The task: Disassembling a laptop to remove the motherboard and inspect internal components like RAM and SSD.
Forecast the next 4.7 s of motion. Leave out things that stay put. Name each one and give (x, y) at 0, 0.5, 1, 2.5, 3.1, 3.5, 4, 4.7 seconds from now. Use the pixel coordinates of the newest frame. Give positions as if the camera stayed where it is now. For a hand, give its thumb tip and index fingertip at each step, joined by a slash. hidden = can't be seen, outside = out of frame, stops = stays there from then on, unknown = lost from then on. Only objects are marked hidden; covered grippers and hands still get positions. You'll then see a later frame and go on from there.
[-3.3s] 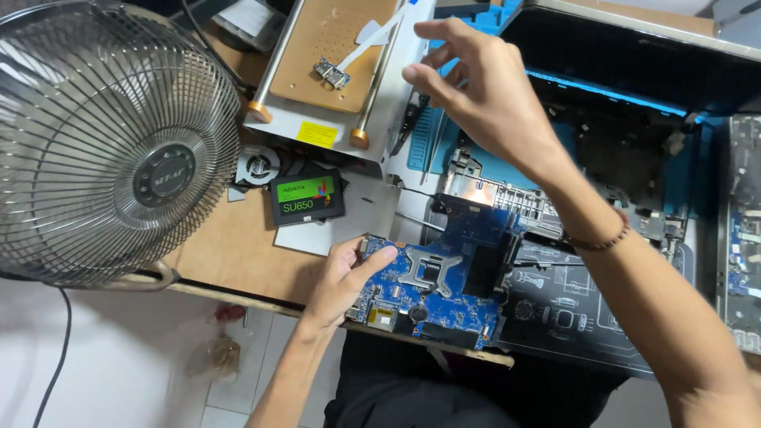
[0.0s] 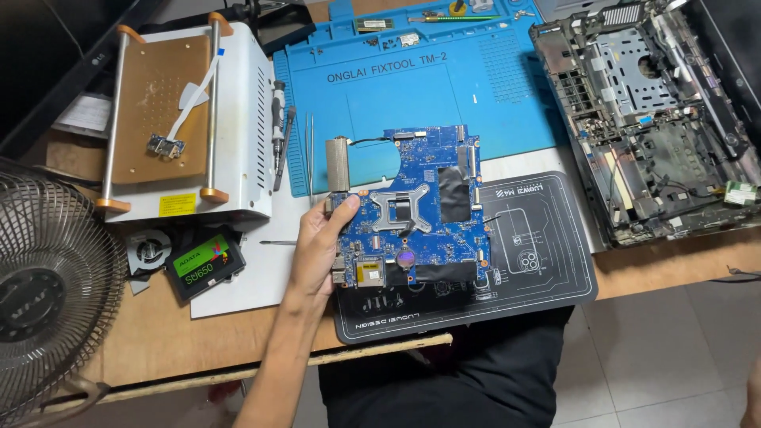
blue laptop motherboard: (410, 212) (407, 178) (393, 118) (417, 132) (438, 127) (426, 123) (418, 126) (420, 90)
left hand: (355, 194)/(363, 197) (356, 167)/(362, 171) (337, 109)/(349, 127) (327, 111)/(351, 102) (383, 142)/(374, 116) (367, 130)/(371, 116) (362, 132)/(361, 116) (369, 125)/(356, 129)

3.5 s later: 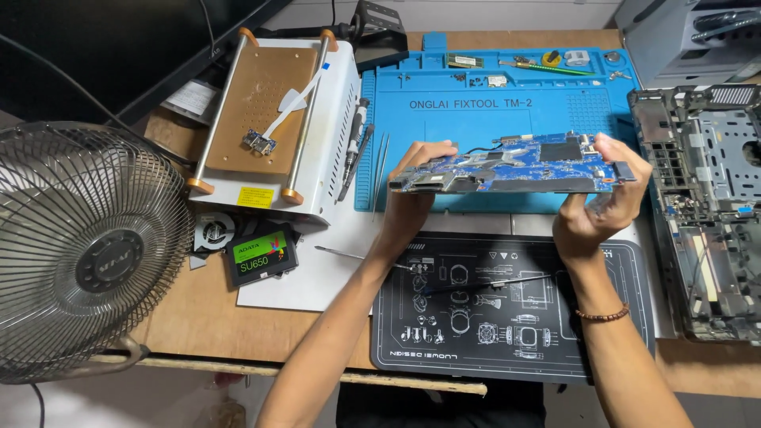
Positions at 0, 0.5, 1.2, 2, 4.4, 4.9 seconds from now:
blue laptop motherboard: (509, 169) (501, 170) (509, 135) (471, 167) (478, 177) (478, 177)
left hand: (447, 163)/(455, 151) (445, 166)/(444, 149) (454, 161)/(440, 161) (427, 156)/(421, 179) unknown
right hand: (589, 172)/(599, 148) (591, 168)/(594, 173) (569, 161)/(580, 154) (530, 158)/(536, 184) (520, 167)/(536, 188) (519, 168)/(536, 191)

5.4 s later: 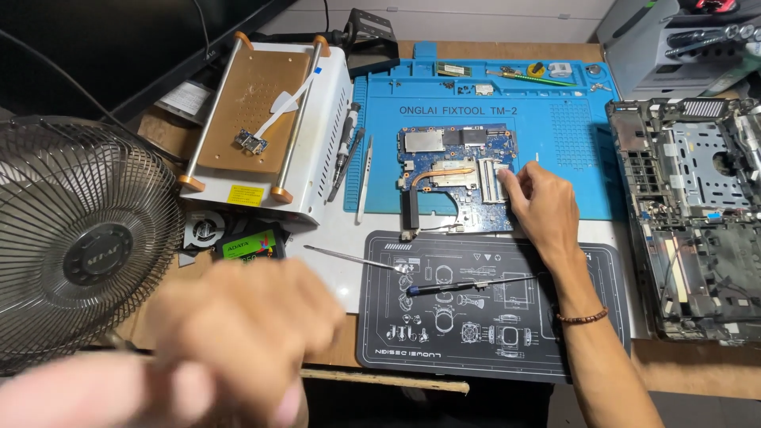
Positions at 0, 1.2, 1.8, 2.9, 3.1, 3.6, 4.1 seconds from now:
green RAM stick: (453, 70) (453, 70) (461, 74) (477, 95) (501, 123) (548, 142) (515, 154)
left hand: (214, 360)/(240, 355) (444, 71)/(438, 71) (435, 70)/(445, 64) (458, 97)/(464, 102) (482, 129)/(490, 129) (490, 128)/(488, 133) (454, 131)/(449, 132)
right hand: (501, 173)/(521, 197) (509, 170)/(521, 183) (507, 171)/(519, 182) (510, 169)/(521, 181) (519, 162)/(524, 163) (551, 151)/(552, 150) (529, 162)/(522, 147)

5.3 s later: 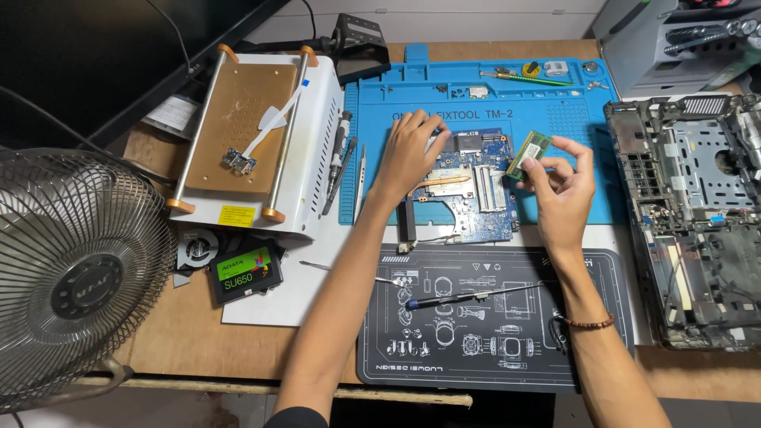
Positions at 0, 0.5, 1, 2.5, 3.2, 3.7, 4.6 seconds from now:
green RAM stick: (528, 156) (527, 157) (507, 174) (502, 184) stops
right hand: (528, 161)/(553, 143) (535, 158)/(537, 154) (516, 170)/(517, 175) (510, 181)/(512, 180) stops

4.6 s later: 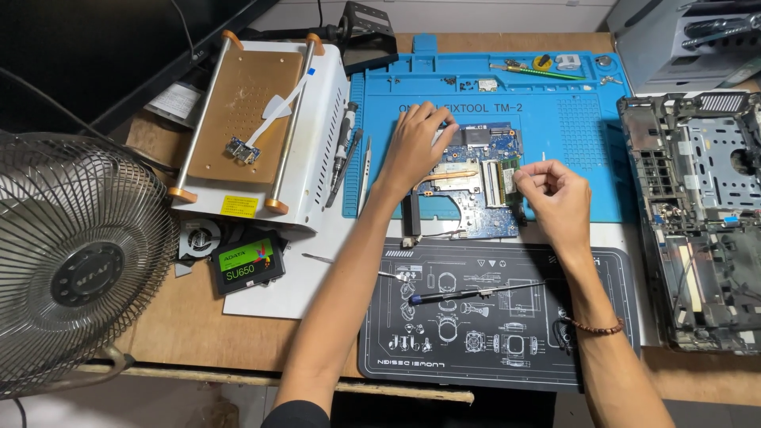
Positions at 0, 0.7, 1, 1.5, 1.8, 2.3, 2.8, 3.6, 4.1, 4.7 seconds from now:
right hand: (517, 179)/(519, 177) (513, 176)/(515, 175) (513, 176)/(516, 174) (516, 176)/(518, 176) (516, 176)/(517, 175) (520, 183)/(521, 174) (514, 181)/(516, 175) (477, 198)/(519, 172) (484, 201)/(518, 172) (488, 199)/(516, 174)

